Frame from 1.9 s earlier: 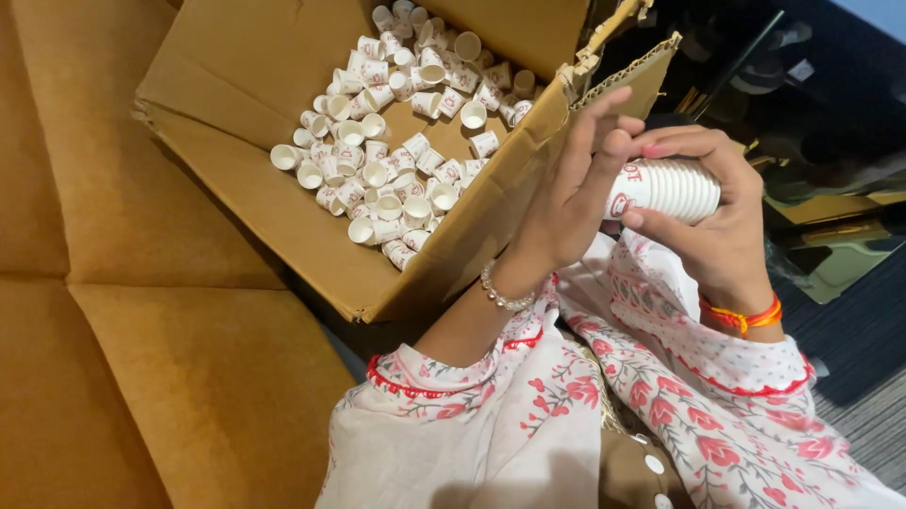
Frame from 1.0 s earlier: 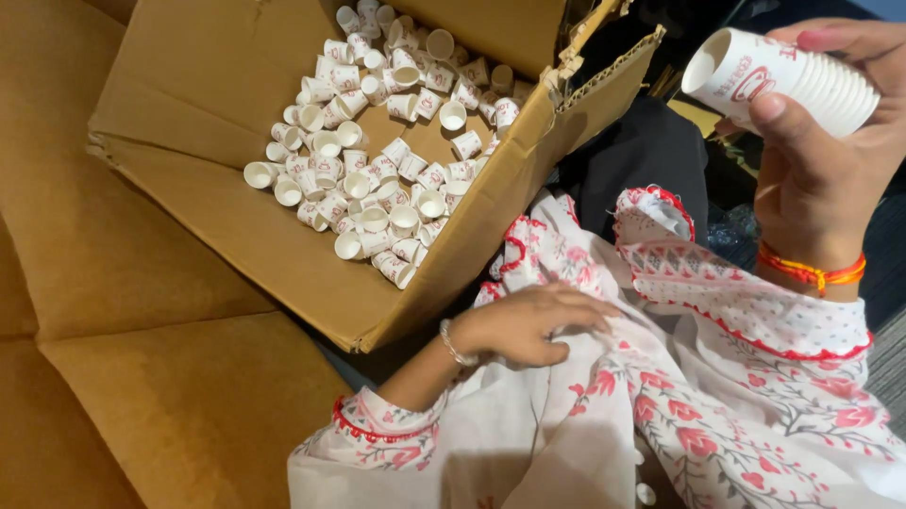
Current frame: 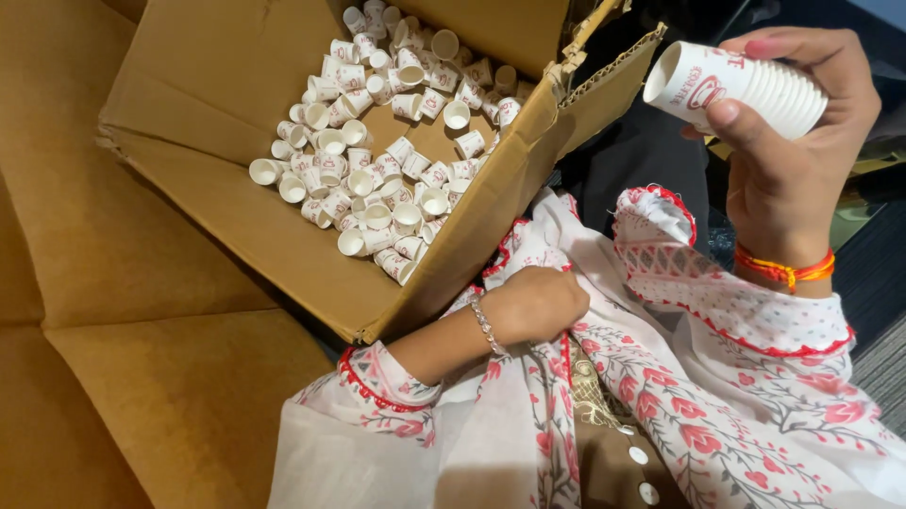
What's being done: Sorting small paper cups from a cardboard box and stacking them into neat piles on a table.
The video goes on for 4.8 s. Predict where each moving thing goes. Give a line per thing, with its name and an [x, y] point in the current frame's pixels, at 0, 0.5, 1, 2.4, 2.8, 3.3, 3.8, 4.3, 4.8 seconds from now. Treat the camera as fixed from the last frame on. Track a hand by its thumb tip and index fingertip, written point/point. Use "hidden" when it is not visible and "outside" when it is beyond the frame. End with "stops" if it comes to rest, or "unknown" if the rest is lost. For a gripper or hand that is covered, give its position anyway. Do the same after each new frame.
stack of white paper cups: [736, 92] [731, 91] outside [497, 2] [494, 23] [504, 15] [515, 21] [528, 15] outside
small white paper cup: hidden hidden hidden outside [460, 22] hidden hidden hidden hidden
left hand: [565, 315]/[575, 313] [629, 410]/[661, 372] outside outside [477, 66]/outside [488, 35]/outside [521, 121]/[505, 115] [490, 79]/[483, 14] [471, 42]/outside
right hand: [714, 105]/[760, 68] [711, 97]/[751, 65] outside [482, 19]/outside [477, 25]/outside [487, 34]/outside [498, 36]/outside [503, 25]/outside [475, 20]/outside

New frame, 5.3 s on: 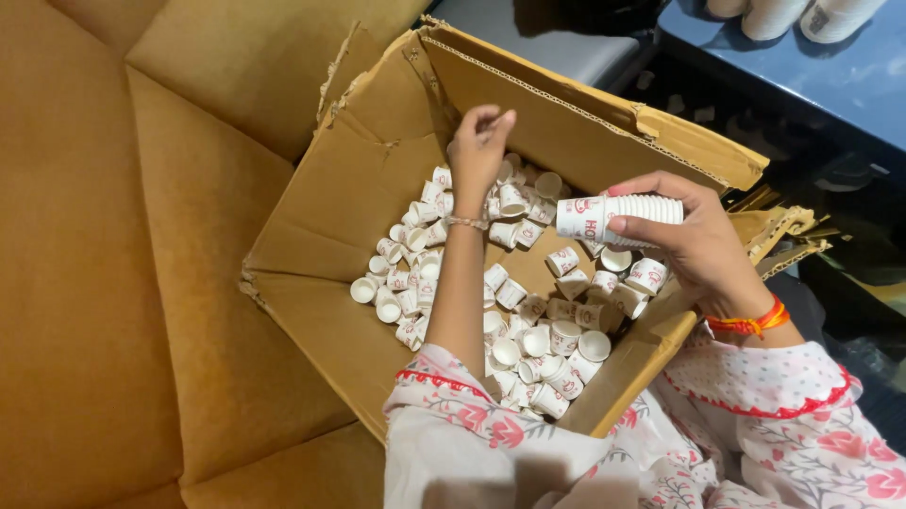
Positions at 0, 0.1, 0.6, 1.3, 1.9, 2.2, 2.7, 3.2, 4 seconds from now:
stack of white paper cups: [619, 218] [610, 229] [640, 218] [610, 207] [591, 207] [656, 165] [590, 204] [590, 205] [583, 212]
handful of small paper cups: hidden hidden hidden hidden [476, 188] [538, 179] [531, 213] hidden hidden
left hand: [526, 139]/[509, 127] [523, 174]/[506, 172] [529, 173]/[534, 166] [525, 200]/[501, 186] [490, 181]/[486, 186] [535, 159]/[561, 131] [519, 135]/[552, 138] [507, 126]/[549, 105] [561, 243]/[557, 238]
right hand: [612, 229]/[609, 199] [610, 239]/[606, 209] [632, 234]/[631, 202] [600, 223]/[604, 184] [586, 222]/[585, 185] [639, 185]/[653, 145] [585, 244]/[581, 176] [581, 249]/[586, 187] [585, 245]/[592, 191]

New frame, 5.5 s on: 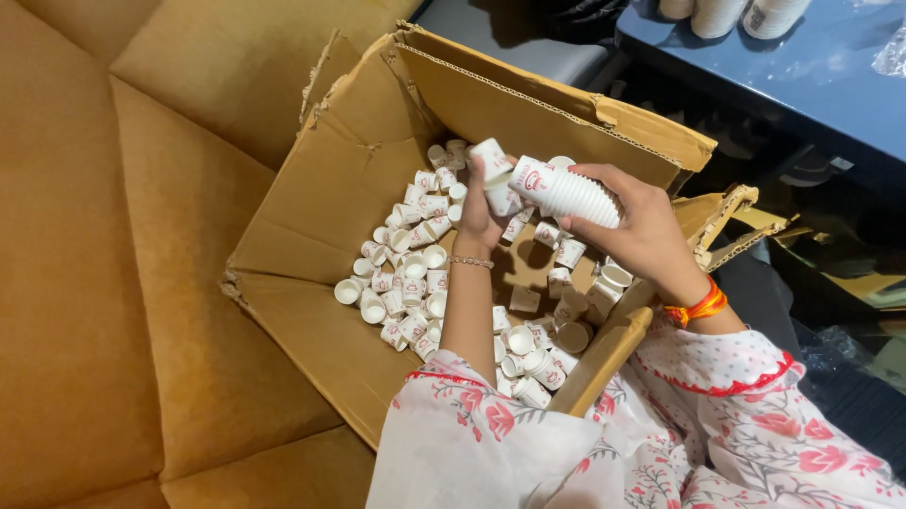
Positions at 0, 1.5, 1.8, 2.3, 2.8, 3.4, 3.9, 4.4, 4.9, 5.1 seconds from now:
stack of white paper cups: [565, 194] [588, 159] [570, 176] [553, 197] [561, 190] outside outside outside stops
small white paper cup: hidden hidden [457, 213] [474, 206] [517, 156] hidden hidden hidden hidden hidden
left hand: [489, 164]/[517, 165] [538, 153]/[581, 126] [474, 220]/[456, 207] [477, 212]/[463, 189] [546, 138]/[536, 138] outside outside [601, 96]/[598, 86] [507, 231]/[479, 210] [514, 215]/[500, 196]
right hand: [565, 225]/[575, 173] [578, 192]/[605, 147] [569, 207]/[588, 159] [560, 227]/[569, 176] [563, 223]/[578, 170] [882, 157]/outside outside [749, 209]/[744, 200] [570, 252]/[572, 238] [559, 253]/[563, 239]

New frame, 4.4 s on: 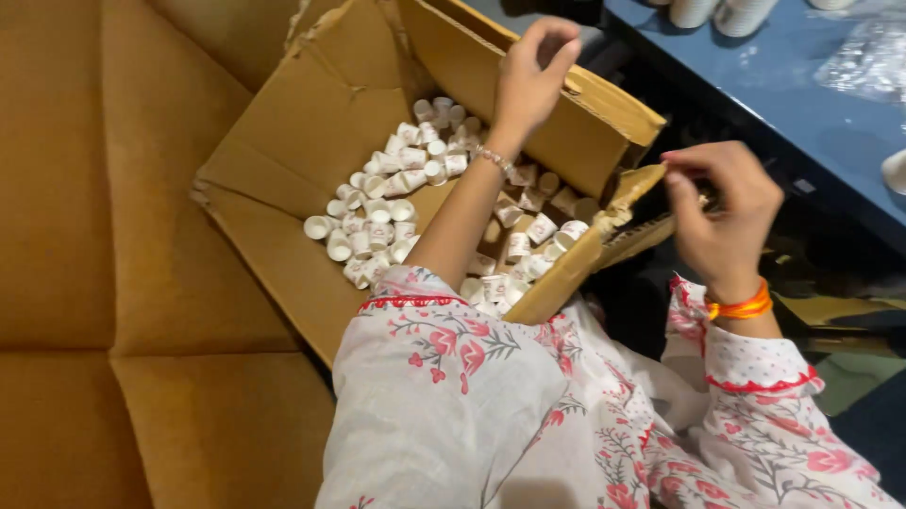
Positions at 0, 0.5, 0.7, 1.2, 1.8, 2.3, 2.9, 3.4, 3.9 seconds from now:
stack of white paper cups: [896, 171] [896, 171] [896, 171] [896, 171] [896, 171] [896, 171] outside outside outside
small white paper cup: hidden hidden hidden hidden [530, 114] outside outside outside hidden
small white paper cup: hidden hidden hidden hidden [497, 76] [817, 72] [807, 116] [853, 145] outside
small white paper cup: hidden hidden hidden hidden hidden [826, 125] [802, 161] [799, 175] [797, 135]
left hand: [580, 54]/[578, 44] [478, 190]/[455, 165] [488, 177]/[479, 156] [484, 181]/[474, 159] [511, 100]/[510, 85] [818, 108]/[822, 92] [806, 148]/[808, 128] [815, 171]/[817, 161] [805, 154]/[801, 133]
right hand: [683, 178]/[679, 167] [521, 203]/[526, 190] [510, 201]/[517, 189] [514, 196]/[519, 186] [521, 171]/[544, 109] outside outside [854, 153]/[884, 115] outside

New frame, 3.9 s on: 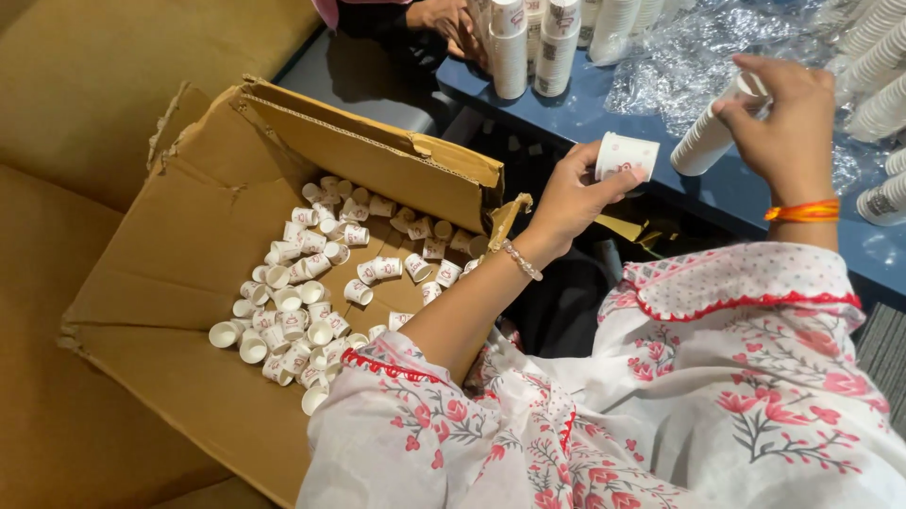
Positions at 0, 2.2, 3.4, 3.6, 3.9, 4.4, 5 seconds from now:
stack of white paper cups: [718, 126] [677, 133] [675, 209] [692, 264] [621, 249] [671, 263] outside
clear plastic sleeve: hidden [684, 262] [678, 223] [694, 271] [626, 242] [672, 261] outside
left hand: [635, 172]/[630, 155] [681, 214]/[690, 208] [638, 146]/[643, 154] [631, 171]/[642, 184] [643, 192]/[649, 194] [671, 200]/[658, 181] [872, 227]/[859, 195]

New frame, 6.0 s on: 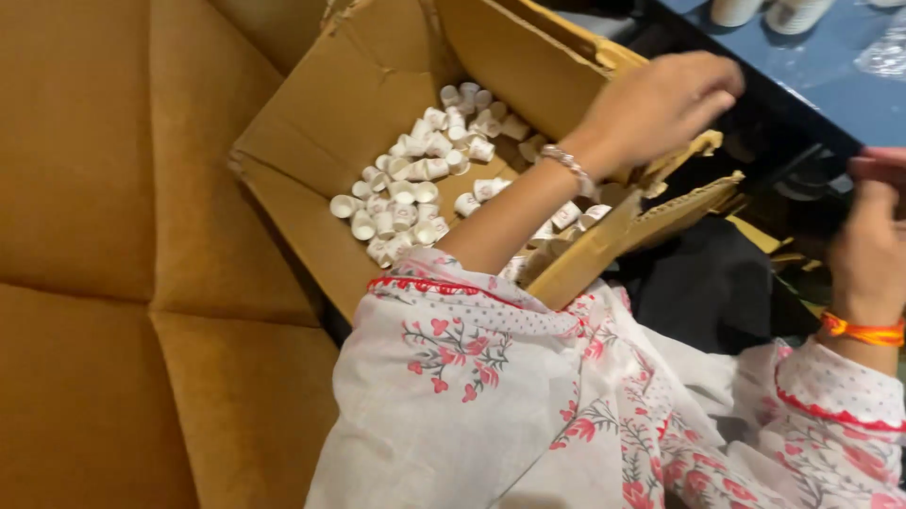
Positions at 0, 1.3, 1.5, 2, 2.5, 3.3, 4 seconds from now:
second stack of white paper cups: hidden [556, 114] [563, 104] [569, 118] [621, 106] [575, 165] [586, 150]
handful of small paper cups: hidden hidden hidden [465, 130] [560, 133] hidden hidden
left hand: [715, 103]/[722, 89] [477, 87]/[477, 81] [419, 165]/[409, 144] [470, 132]/[471, 136] [567, 139]/[580, 134] [578, 165]/[566, 154] [463, 137]/[456, 127]
right hand: [820, 180]/[797, 165] [535, 138]/[553, 90] [543, 124]/[583, 75] [555, 141]/[570, 104] [614, 115]/[668, 79] [570, 164]/[577, 112] [579, 148]/[588, 130]

